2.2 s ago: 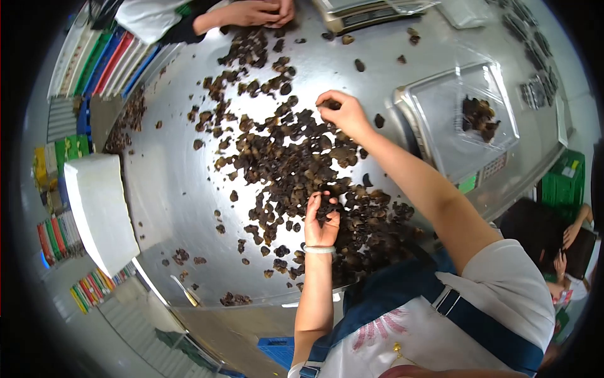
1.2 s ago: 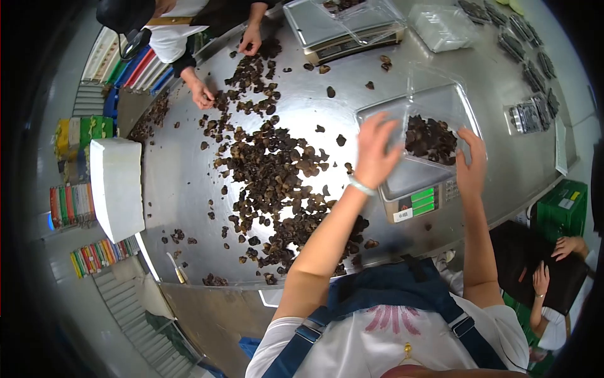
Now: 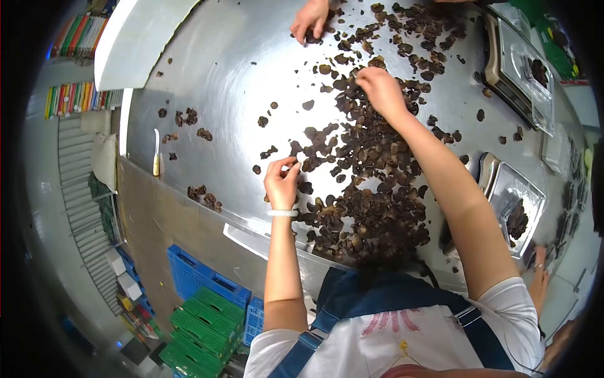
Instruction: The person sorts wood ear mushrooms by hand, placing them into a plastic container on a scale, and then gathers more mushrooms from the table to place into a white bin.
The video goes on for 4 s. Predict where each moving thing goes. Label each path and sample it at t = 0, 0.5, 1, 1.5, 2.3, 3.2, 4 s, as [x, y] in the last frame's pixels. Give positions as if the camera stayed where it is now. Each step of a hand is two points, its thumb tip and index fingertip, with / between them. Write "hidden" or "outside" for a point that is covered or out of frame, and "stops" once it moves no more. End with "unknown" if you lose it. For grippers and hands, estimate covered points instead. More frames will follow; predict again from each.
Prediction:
clear plastic clamshell container: [516, 217] [516, 217] [516, 217] [516, 217] [516, 217] [516, 217] [495, 221]
left hand: [300, 166]/[292, 159] [292, 155]/[285, 163] [327, 174]/[327, 167] [526, 242]/[536, 237] [500, 204]/[502, 192] [537, 182]/[530, 179] [492, 232]/[490, 209]
right hand: [359, 81]/[360, 79] [321, 145]/[313, 141] [391, 185]/[394, 168] [523, 243]/[535, 236] [525, 273]/[530, 267] [517, 253]/[526, 242] [521, 255]/[515, 246]

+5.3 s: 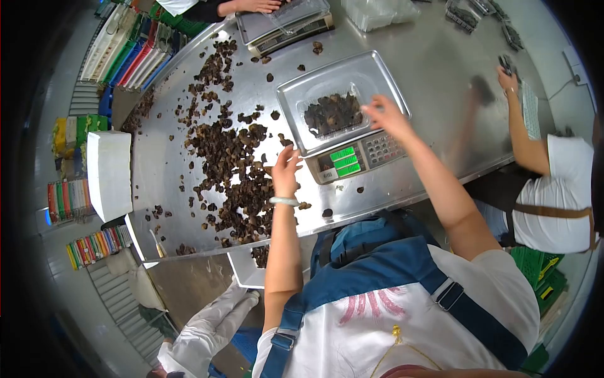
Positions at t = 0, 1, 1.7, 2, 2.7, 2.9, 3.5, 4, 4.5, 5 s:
clear plastic clamshell container: hidden hidden [372, 19] [350, 87] [344, 96] stops
pile of wood ear mushrooms: [231, 165] [231, 165] [231, 165] [231, 165] [220, 165] [216, 158] [227, 153] stops
left hand: [297, 152]/[293, 146] [277, 205]/[276, 201] [294, 209]/[292, 206] [254, 225]/[244, 225] [246, 210]/[236, 197] [210, 183]/[200, 177] [213, 205]/[214, 203] [204, 205]/[203, 201] [202, 211]/[200, 207] [200, 203]/[202, 197]
right hand: [364, 106]/[371, 100] [386, 30]/[388, 16] [383, 17]/[384, 13] [371, 105]/[358, 104] [261, 210]/[247, 210] [221, 157]/[211, 150] [242, 180]/[237, 179] [199, 177]/[197, 175] [200, 184]/[195, 183] [190, 200]/[187, 198]

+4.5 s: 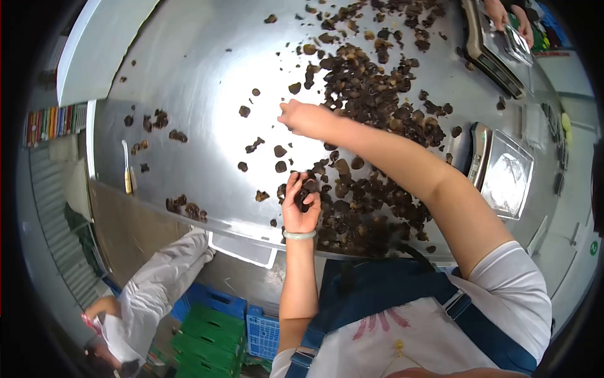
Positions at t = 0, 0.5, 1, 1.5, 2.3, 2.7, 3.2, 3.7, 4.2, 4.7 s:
pile of wood ear mushrooms: [373, 104] [373, 104] [373, 104] [373, 104] [373, 104] [373, 104] [373, 104] [371, 125] [383, 125] [383, 125]
handful of wood ear mushrooms: [306, 194] [316, 195] [338, 168] [349, 181] [503, 182] [511, 188] [512, 183] stops
left hand: [295, 184]/[291, 175] [301, 171]/[310, 163] [332, 147]/[344, 141] [352, 165]/[358, 158] [528, 192]/[526, 182] [520, 194]/[530, 188] [434, 213]/[439, 196] [335, 201]/[340, 185] [357, 219]/[351, 214] [363, 231]/[371, 231]
right hand: [294, 127]/[284, 120] [328, 177]/[315, 167] [370, 88]/[365, 78] [456, 129]/[457, 121] [529, 203]/[533, 199] [522, 223]/[525, 218] [477, 233]/[477, 227] [415, 178]/[409, 167] [392, 222]/[391, 215] [386, 256]/[389, 247]

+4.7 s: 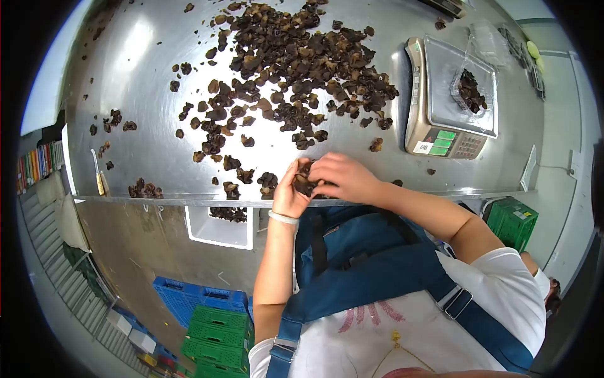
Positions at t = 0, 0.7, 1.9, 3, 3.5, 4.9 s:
handful of wood ear mushrooms: [305, 180] [309, 189] [241, 176] [233, 177] [311, 223] hidden
left hand: [293, 164]/[303, 163] [306, 191]/[305, 185] [228, 163]/[233, 160] [233, 165]/[235, 157] [297, 212]/[304, 206] [144, 159]/[127, 161]
right hand: [320, 183]/[321, 172] [332, 193]/[325, 191] [215, 85]/[216, 76] [234, 169]/[223, 162] [333, 221]/[329, 217] [304, 179]/[302, 175]

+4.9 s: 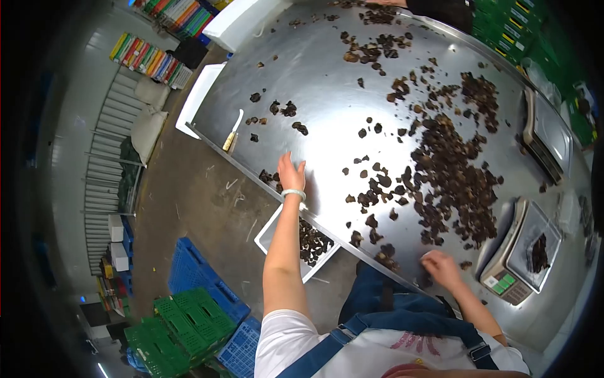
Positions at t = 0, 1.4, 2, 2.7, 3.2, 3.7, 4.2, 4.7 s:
left hand: [304, 164]/[289, 153] [236, 142]/[241, 139] [261, 171]/[258, 170] [302, 207]/[307, 204] [401, 230]/[403, 229] [490, 259]/[491, 252] [545, 256]/[550, 245] [478, 200]/[484, 190]
right hand: [425, 264]/[424, 261] [349, 61]/[340, 51] [300, 168]/[296, 166] [317, 194]/[312, 193] [432, 240]/[425, 230] [497, 285]/[502, 277] [544, 263]/[553, 253] [544, 266]/[552, 256]

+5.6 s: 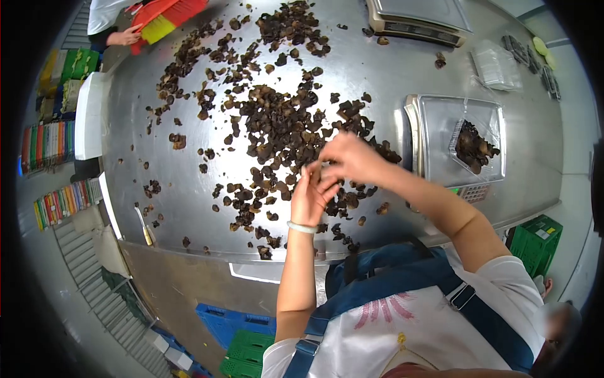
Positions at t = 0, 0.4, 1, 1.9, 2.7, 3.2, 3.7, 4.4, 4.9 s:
handful of wood ear mushrooms: hidden [327, 196] [324, 200] [494, 163] hidden hidden hidden hidden hidden
left hand: [305, 168]/[319, 164] [325, 183]/[328, 176] [321, 188]/[326, 185] [496, 147]/[493, 141] [453, 141]/[445, 131] [353, 195]/[349, 183] [313, 215]/[311, 219] [336, 199]/[338, 192] [481, 170]/[480, 163]
right hand: [327, 171]/[325, 159] [352, 108]/[342, 100] [360, 118]/[355, 114] [502, 172]/[507, 167] [505, 162]/[515, 147] [485, 181]/[488, 169] [373, 196]/[367, 192] [379, 215]/[372, 211] [503, 170]/[506, 164]

